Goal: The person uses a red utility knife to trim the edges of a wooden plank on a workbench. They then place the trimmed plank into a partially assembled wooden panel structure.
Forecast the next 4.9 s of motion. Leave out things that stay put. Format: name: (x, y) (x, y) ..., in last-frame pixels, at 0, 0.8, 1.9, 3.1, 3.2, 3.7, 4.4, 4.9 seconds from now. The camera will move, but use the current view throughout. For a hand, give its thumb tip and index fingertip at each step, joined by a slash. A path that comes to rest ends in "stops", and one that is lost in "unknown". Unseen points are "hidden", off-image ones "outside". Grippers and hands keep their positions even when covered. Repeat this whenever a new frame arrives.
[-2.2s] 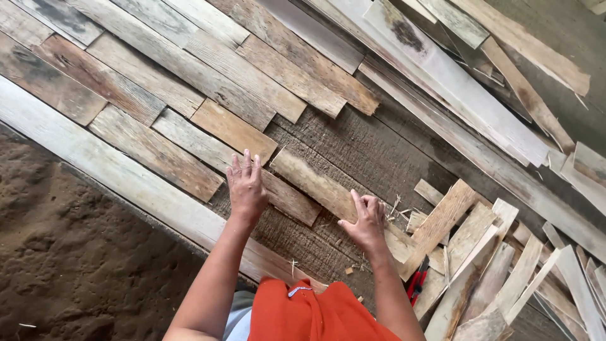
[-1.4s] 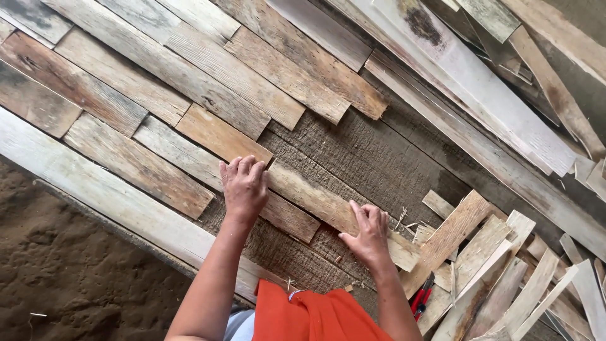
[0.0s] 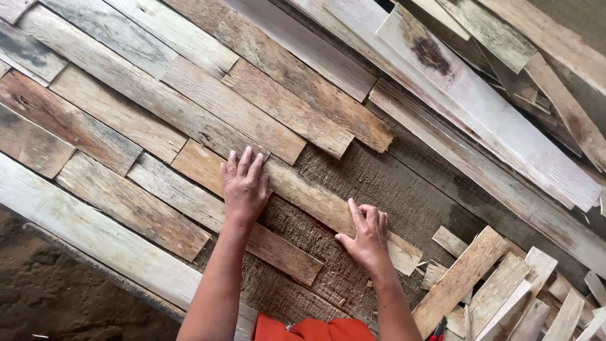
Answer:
orange-brown grained plank: (459, 279) (459, 279) (459, 279) (496, 303) (508, 318) outside stops
pale cream veneer plank: (497, 291) (497, 291) (497, 291) (497, 291) (497, 291) (479, 308) (493, 325) (447, 291)
left hand: (268, 177)/(262, 156) (267, 179)/(271, 162) (279, 180)/(274, 160) (364, 296)/(386, 290) (372, 323)/(394, 319) outside outside outside/(427, 336)
right hand: (339, 241)/(352, 204) (338, 239)/(352, 206) (337, 242)/(353, 208) (410, 308)/(442, 302) (414, 309)/(449, 304) outside outside outside

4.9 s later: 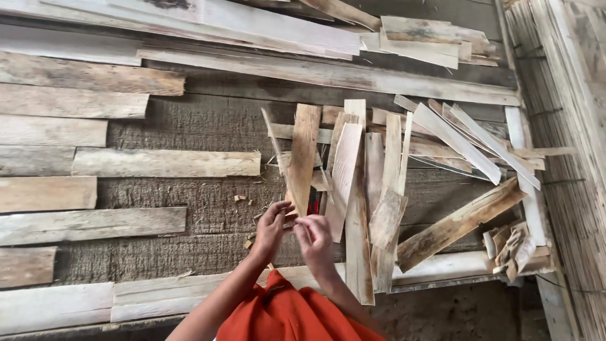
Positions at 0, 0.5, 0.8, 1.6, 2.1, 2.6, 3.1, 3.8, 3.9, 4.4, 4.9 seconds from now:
orange-brown grained plank: (303, 156) (303, 156) (303, 156) (324, 154) (360, 147) stops
pale cream veneer plank: (278, 161) (294, 178) (278, 163) (276, 188) (270, 186) (277, 186) (263, 167) (283, 163) (286, 164) (310, 177) (310, 177)
short ragged wood offcut: (290, 162) (290, 162) (290, 162) (290, 162) (290, 162) (301, 157) (314, 177) (312, 173) (313, 167) (349, 193) (349, 193)
left hand: (283, 211)/(291, 204) (288, 212)/(280, 199) (285, 217)/(283, 199) (281, 221)/(273, 198) (274, 219)/(264, 195) (275, 223)/(265, 201) (267, 199)/(255, 178) (284, 192)/(276, 170) (288, 193)/(281, 171) (269, 210)/(273, 192) (214, 197)/(218, 165)
right hand: (297, 226)/(297, 221) (309, 218)/(313, 217) (279, 234)/(281, 233) (308, 206)/(319, 192) (345, 193)/(360, 175) (313, 173)/(288, 142) (328, 190)/(312, 166) (314, 187)/(315, 163) (321, 175)/(321, 160) (326, 162)/(325, 152) (250, 201)/(245, 199)

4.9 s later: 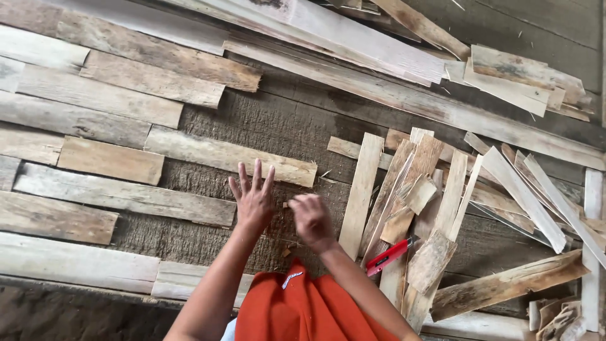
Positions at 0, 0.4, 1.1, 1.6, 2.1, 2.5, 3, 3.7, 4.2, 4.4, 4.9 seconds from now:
bunch of small wood chips: (287, 206) (305, 216) (306, 219) (303, 224) (301, 232) (293, 234) (297, 233) (299, 240) (305, 243) (297, 237) (299, 249)
left hand: (263, 198)/(273, 167) (275, 189)/(270, 167) (276, 190)/(269, 168) (276, 190)/(269, 167) (287, 246)/(293, 220) (286, 252)/(290, 218) (282, 249)/(292, 218) (282, 250)/(292, 216) (277, 252)/(294, 221) (278, 251)/(294, 220) (294, 260)/(298, 233)
right hand: (296, 210)/(292, 207) (310, 203)/(315, 196) (324, 196)/(319, 184) (285, 245)/(285, 236) (311, 212)/(317, 194) (294, 222)/(295, 204) (307, 246)/(302, 239) (306, 251)/(301, 244) (312, 262)/(314, 263) (304, 254)/(298, 238) (297, 269)/(299, 252)

